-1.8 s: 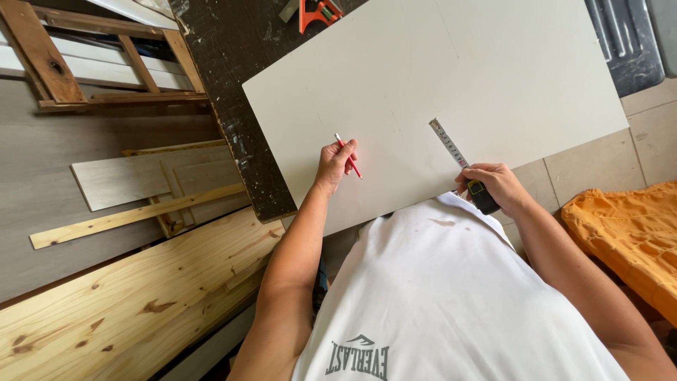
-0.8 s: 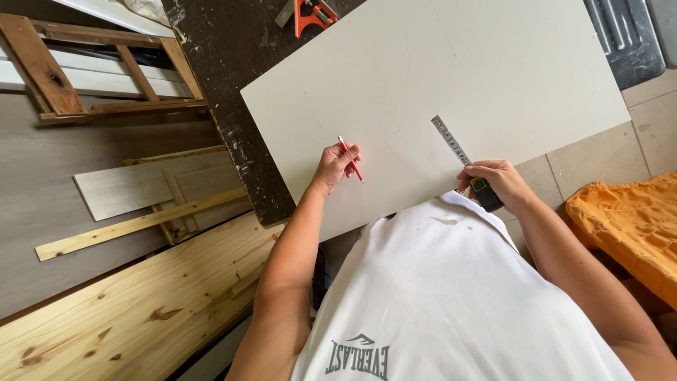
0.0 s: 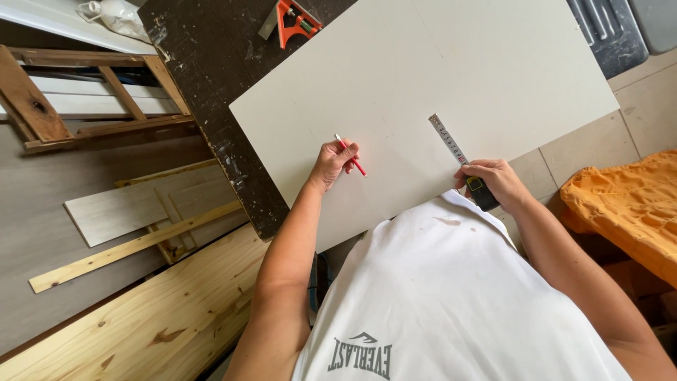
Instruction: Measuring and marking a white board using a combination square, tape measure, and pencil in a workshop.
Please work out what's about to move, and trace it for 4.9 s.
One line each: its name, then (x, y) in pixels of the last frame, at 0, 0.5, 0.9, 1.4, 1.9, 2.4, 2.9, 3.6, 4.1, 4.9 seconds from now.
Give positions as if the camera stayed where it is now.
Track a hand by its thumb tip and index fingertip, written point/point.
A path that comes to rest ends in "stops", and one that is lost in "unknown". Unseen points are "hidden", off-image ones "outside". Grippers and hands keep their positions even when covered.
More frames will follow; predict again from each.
red pencil: (351, 156) (328, 123) (328, 94) (251, 71) (257, 67) (255, 70) (255, 69) (258, 67) (255, 64) outside
black and yellow tape measure: (481, 193) (440, 188) (398, 185) (356, 213) (341, 212) (339, 213) (340, 213) (339, 212) (343, 212) (451, 147)
left hand: (358, 142)/(356, 157) (352, 123)/(349, 118) (354, 106)/(350, 102) (272, 83)/(269, 83) (271, 74)/(270, 78) (272, 75)/(269, 79) (275, 77)/(271, 79) (275, 77)/(273, 76) (273, 70)/(272, 70) outside
right hand: (461, 168)/(458, 180) (420, 163)/(421, 175) (386, 156)/(382, 169) (346, 188)/(343, 203) (338, 188)/(334, 201) (337, 187)/(334, 200) (337, 186)/(334, 200) (336, 187)/(333, 200) (342, 183)/(339, 196) (455, 114)/(449, 136)

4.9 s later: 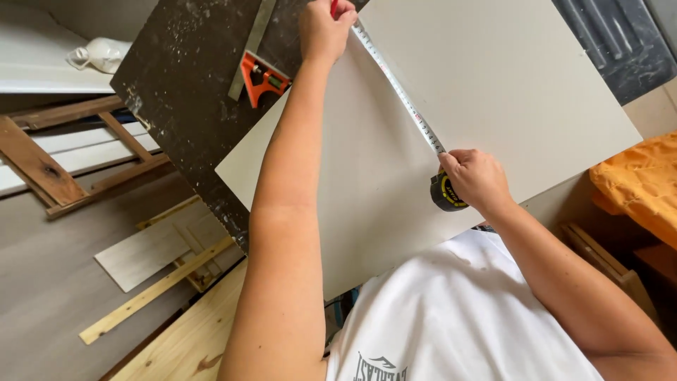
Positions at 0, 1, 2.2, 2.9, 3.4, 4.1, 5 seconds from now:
red pencil: (334, 6) (411, 63) (422, 86) (389, 59) (216, 146) (231, 158) (230, 134)
black and yellow tape measure: (447, 192) (456, 186) (452, 189) (457, 190) (391, 203) (345, 275) (328, 253)
left hand: (351, 14)/(352, 19) (430, 67)/(431, 77) (429, 100)/(430, 102) (409, 62)/(412, 64) (223, 137)/(235, 130) (245, 155)/(243, 150) (245, 130)/(244, 131)
right hand: (448, 157)/(444, 178) (461, 155)/(473, 168) (452, 154)/(450, 164) (455, 156)/(455, 176) (387, 170)/(381, 187) (333, 247)/(336, 259) (332, 228)/(335, 243)

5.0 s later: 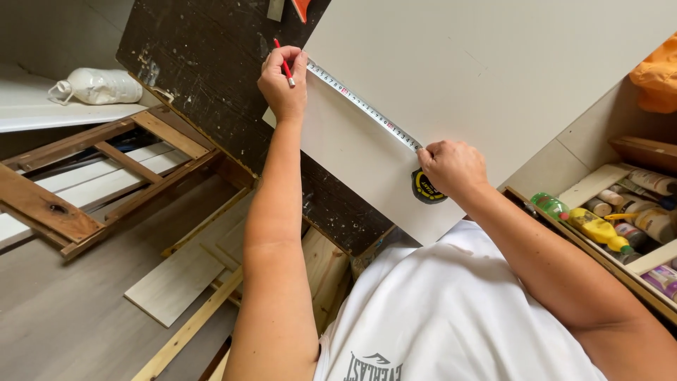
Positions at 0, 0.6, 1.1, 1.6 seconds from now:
red pencil: (285, 62) (284, 65) (285, 65) (353, 87)
left hand: (302, 53)/(301, 54) (303, 54)/(300, 55) (305, 54)/(300, 54) (366, 84)/(375, 91)

